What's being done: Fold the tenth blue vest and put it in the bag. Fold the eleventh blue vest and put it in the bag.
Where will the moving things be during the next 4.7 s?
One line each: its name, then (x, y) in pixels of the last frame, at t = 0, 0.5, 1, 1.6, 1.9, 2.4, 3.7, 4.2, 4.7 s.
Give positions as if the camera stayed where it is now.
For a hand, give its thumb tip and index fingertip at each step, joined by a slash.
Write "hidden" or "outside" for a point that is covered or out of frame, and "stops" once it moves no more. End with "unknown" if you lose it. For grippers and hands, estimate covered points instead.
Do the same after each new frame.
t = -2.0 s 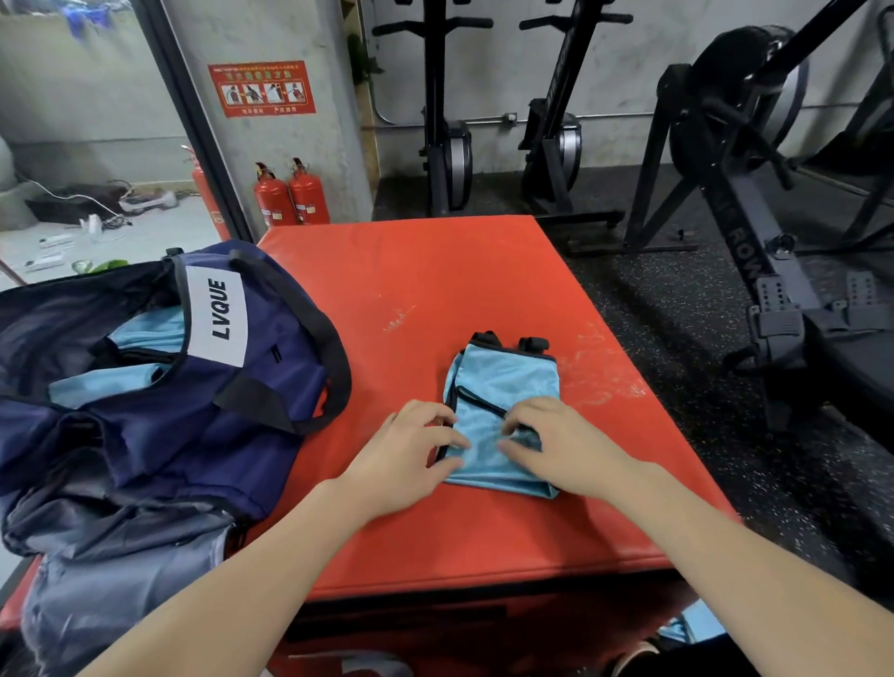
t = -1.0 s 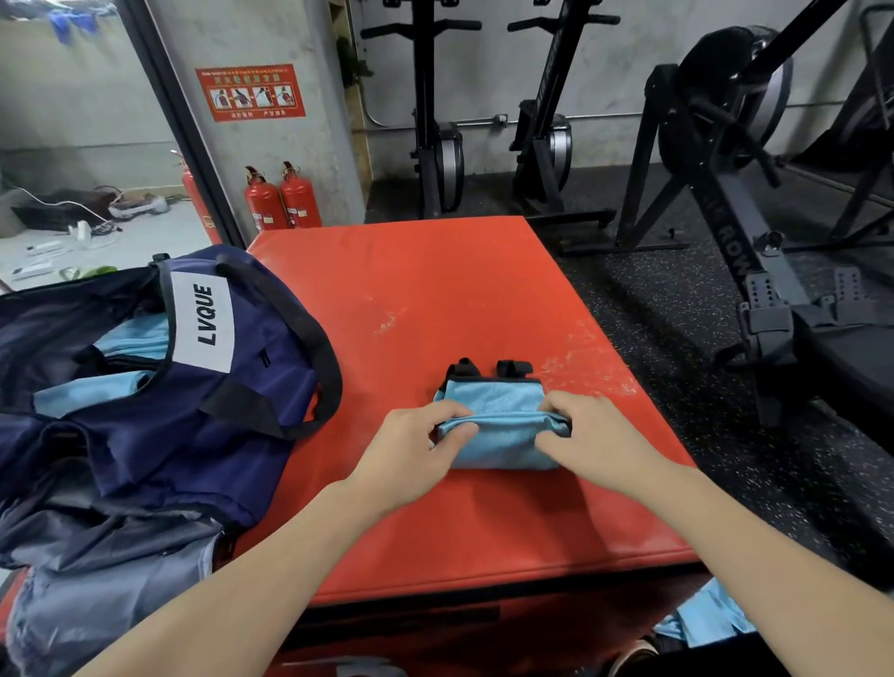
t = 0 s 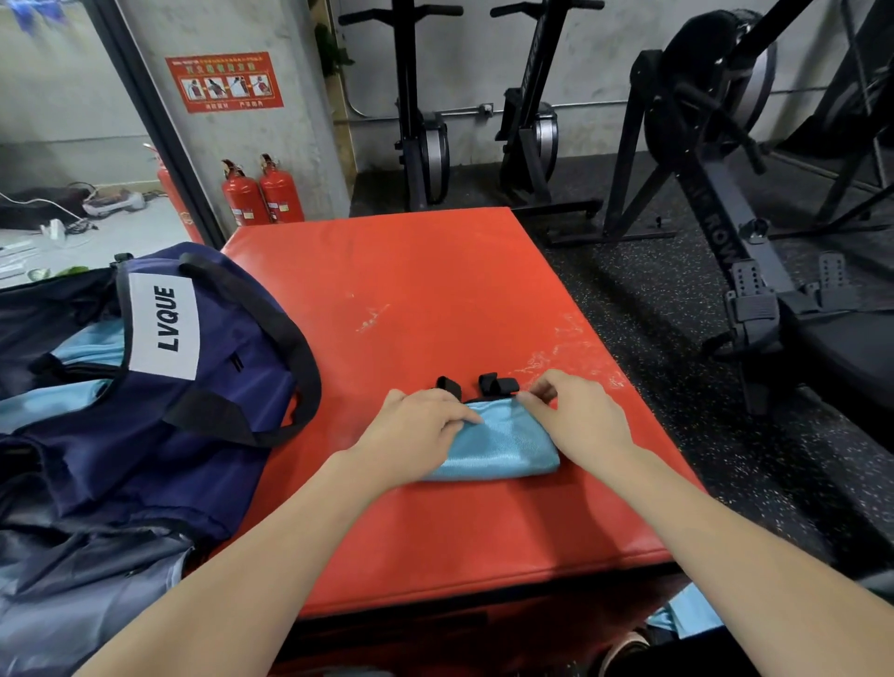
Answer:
light blue vest with black trim: (492, 440) (482, 449) (447, 457) (335, 436) (200, 410) (35, 338) (64, 316) (86, 336) (86, 336)
left hand: (456, 415)/(481, 413) (470, 449)/(466, 465) (419, 423)/(434, 405) (231, 430)/(251, 400) (56, 471)/(51, 417) outside (32, 320)/(36, 282) (679, 443)/(687, 411) (794, 607)/(772, 575)
right hand: (523, 391)/(534, 396) (483, 435)/(513, 436) (446, 454)/(441, 424) (357, 458)/(359, 415) (222, 392)/(264, 376) (27, 327)/(3, 341) (145, 351)/(165, 309) (748, 497)/(736, 476) (836, 650)/(826, 650)

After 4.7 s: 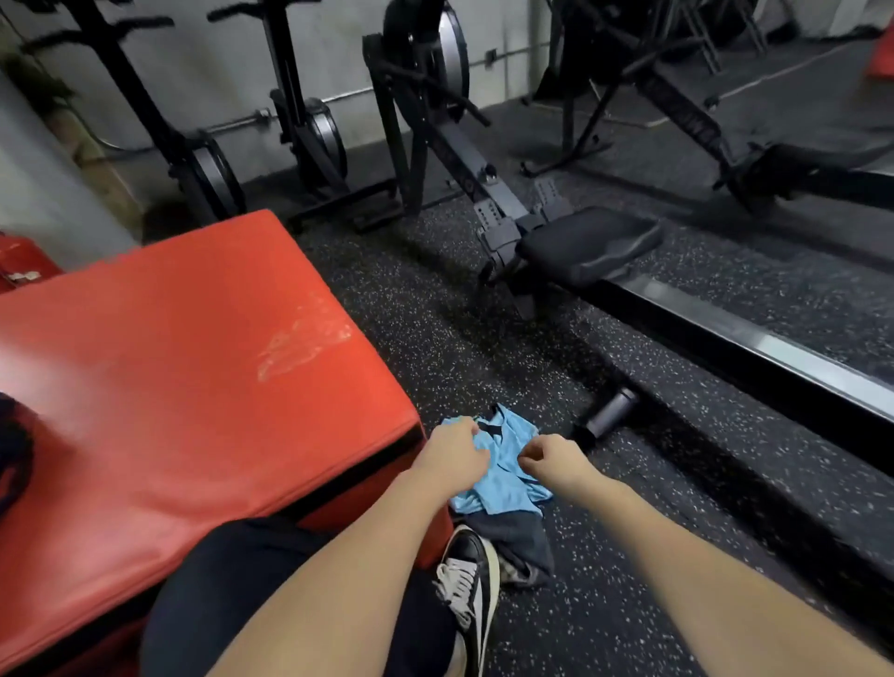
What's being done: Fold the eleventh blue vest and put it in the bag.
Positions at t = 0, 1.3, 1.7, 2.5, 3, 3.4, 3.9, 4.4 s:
light blue vest with black trim: (500, 465) (498, 440) (488, 359) (147, 130) (137, 399) (196, 436) (209, 436) (202, 419)
left hand: (480, 449)/(476, 434) (489, 460)/(486, 435) (477, 334)/(459, 314) outside outside (123, 479)/(113, 453) (121, 470)/(105, 489) outside
right hand: (524, 465)/(522, 469) (516, 412)/(520, 417) (467, 237)/(470, 245) unknown

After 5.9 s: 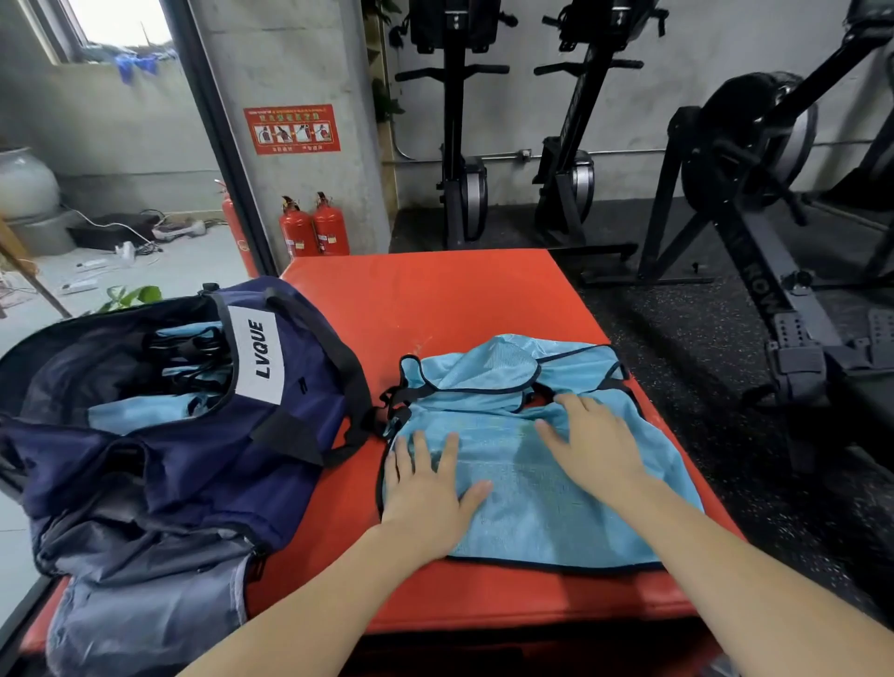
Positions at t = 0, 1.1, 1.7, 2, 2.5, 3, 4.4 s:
light blue vest with black trim: (524, 458) (525, 457) (524, 460) (537, 455) (536, 463) (530, 471) (537, 438)
left hand: (483, 477)/(449, 428) (477, 380)/(489, 362) (460, 371)/(472, 365) (411, 372)/(421, 367) (414, 463)/(417, 460) (372, 524)/(408, 520) (383, 455)/(404, 445)
right hand: (540, 419)/(558, 396) (509, 387)/(500, 384) (532, 375)/(532, 378) (621, 366)/(609, 364) (677, 460)/(661, 439) (688, 567)/(672, 554) (675, 498)/(682, 495)

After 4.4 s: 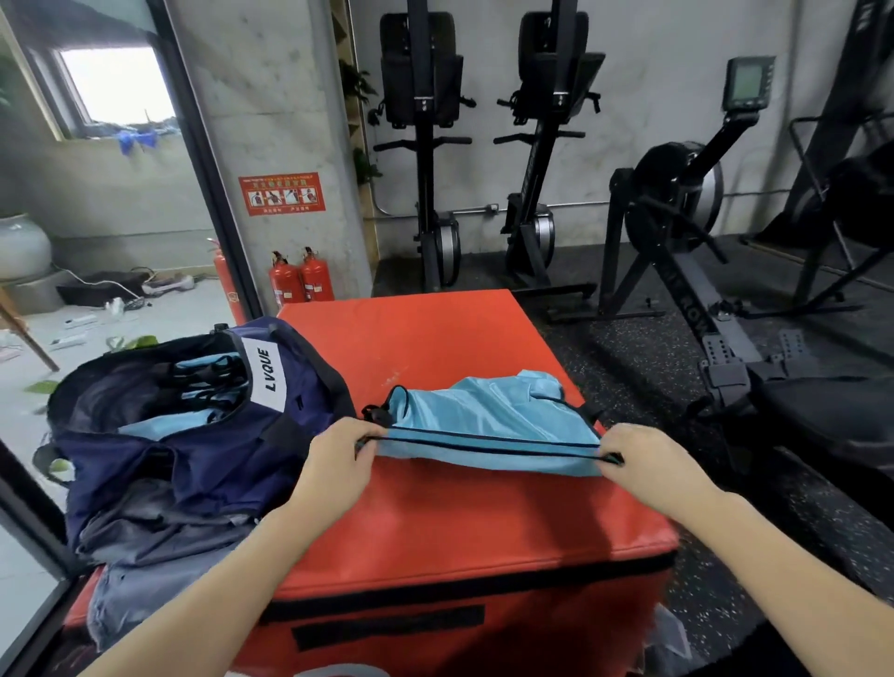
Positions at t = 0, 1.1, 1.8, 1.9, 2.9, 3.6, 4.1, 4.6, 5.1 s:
light blue vest with black trim: (486, 426) (518, 236) (464, 388) (464, 394) (468, 405) (453, 236) (450, 186) (473, 445) (486, 500)
left hand: (366, 445)/(382, 436) outside (350, 277)/(343, 273) (351, 289)/(344, 285) (352, 306)/(339, 312) (349, 58)/(352, 64) (312, 125)/(312, 109) (338, 516)/(363, 511) (341, 613)/(365, 621)
right hand: (594, 467)/(599, 465) outside (562, 269)/(574, 261) (563, 280)/(576, 270) (580, 302)/(580, 295) (568, 74)/(574, 69) (594, 125)/(600, 113) (637, 513)/(631, 501) (679, 592)/(663, 584)

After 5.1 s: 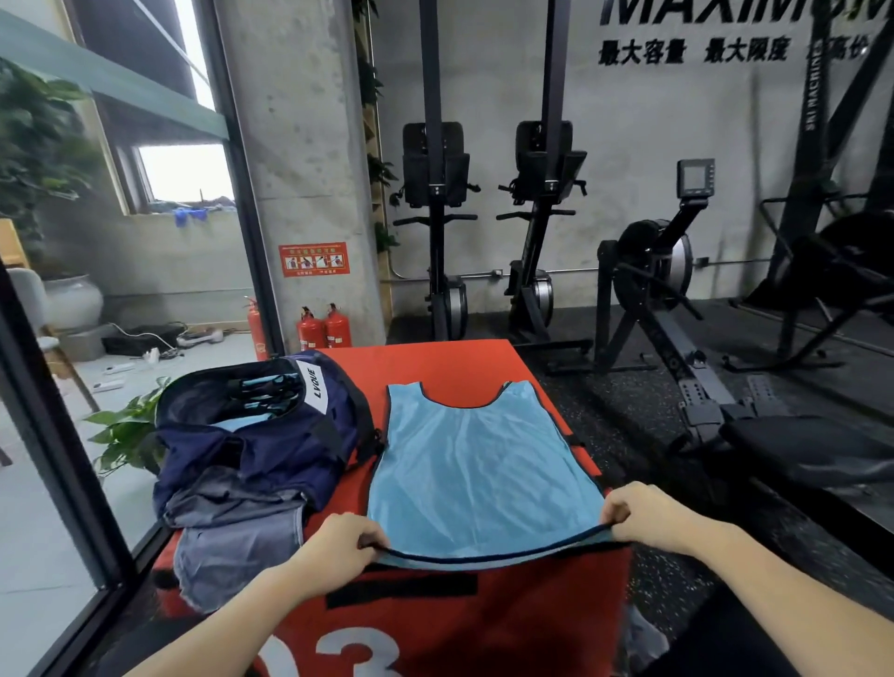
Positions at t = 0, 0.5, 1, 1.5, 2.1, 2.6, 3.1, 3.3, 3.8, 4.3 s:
light blue vest with black trim: (478, 477) (485, 462) (487, 453) (488, 467) (493, 469) (507, 473) (509, 468) (506, 467) (505, 469) (499, 470)
left hand: (368, 555)/(387, 556) (381, 496)/(401, 490) (377, 427)/(392, 410) (386, 469)/(409, 448) (448, 422)/(462, 411) (521, 393)/(529, 394) (508, 389)/(521, 380) (508, 391)/(513, 373) (513, 397)/(516, 389) (505, 399)/(506, 397)
right hand: (620, 540)/(607, 533) (611, 492)/(629, 485) (567, 418)/(567, 411) (559, 453)/(562, 451) (551, 405)/(554, 404) (538, 403)/(540, 400) (542, 411)/(537, 398) (543, 410)/(539, 401) (532, 392)/(529, 389) (532, 396)/(535, 383)

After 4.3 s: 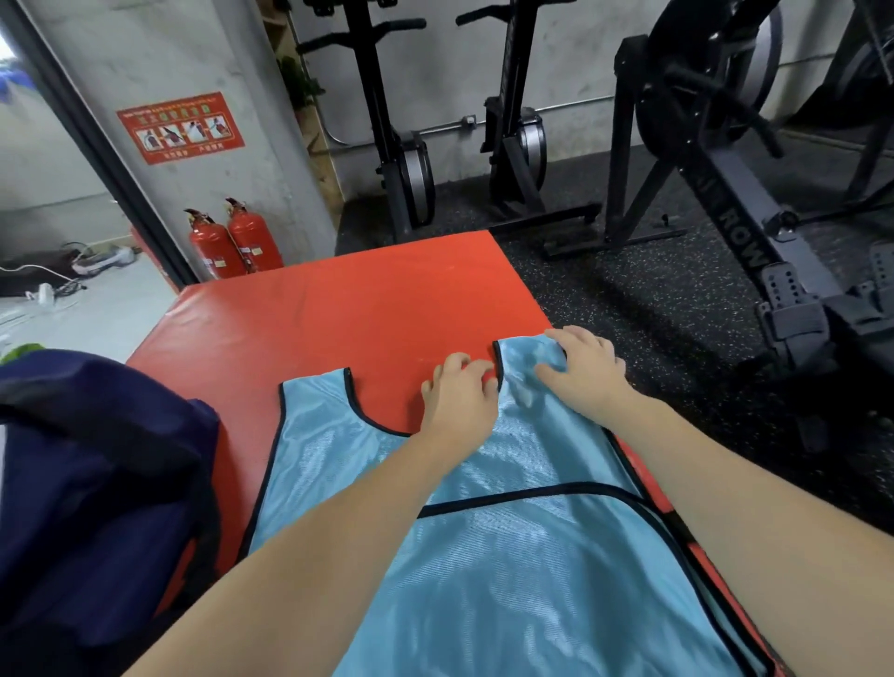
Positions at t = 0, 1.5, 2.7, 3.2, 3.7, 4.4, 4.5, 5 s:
light blue vest with black trim: (489, 523) (447, 572) (448, 509) (451, 504) (449, 493) (449, 483) (448, 475) (446, 462)
left hand: (489, 378)/(491, 368) (258, 579)/(254, 584) (242, 440)/(245, 440) (252, 457)/(264, 459) (278, 444)/(269, 461) (283, 430)/(270, 453) (273, 405)/(276, 419) (325, 432)/(324, 402)
right hand: (540, 365)/(545, 332) (612, 516)/(622, 508) (592, 395)/(601, 397) (587, 395)/(603, 416) (567, 383)/(589, 399) (568, 376)/(580, 387) (567, 357)/(580, 366) (509, 395)/(526, 371)

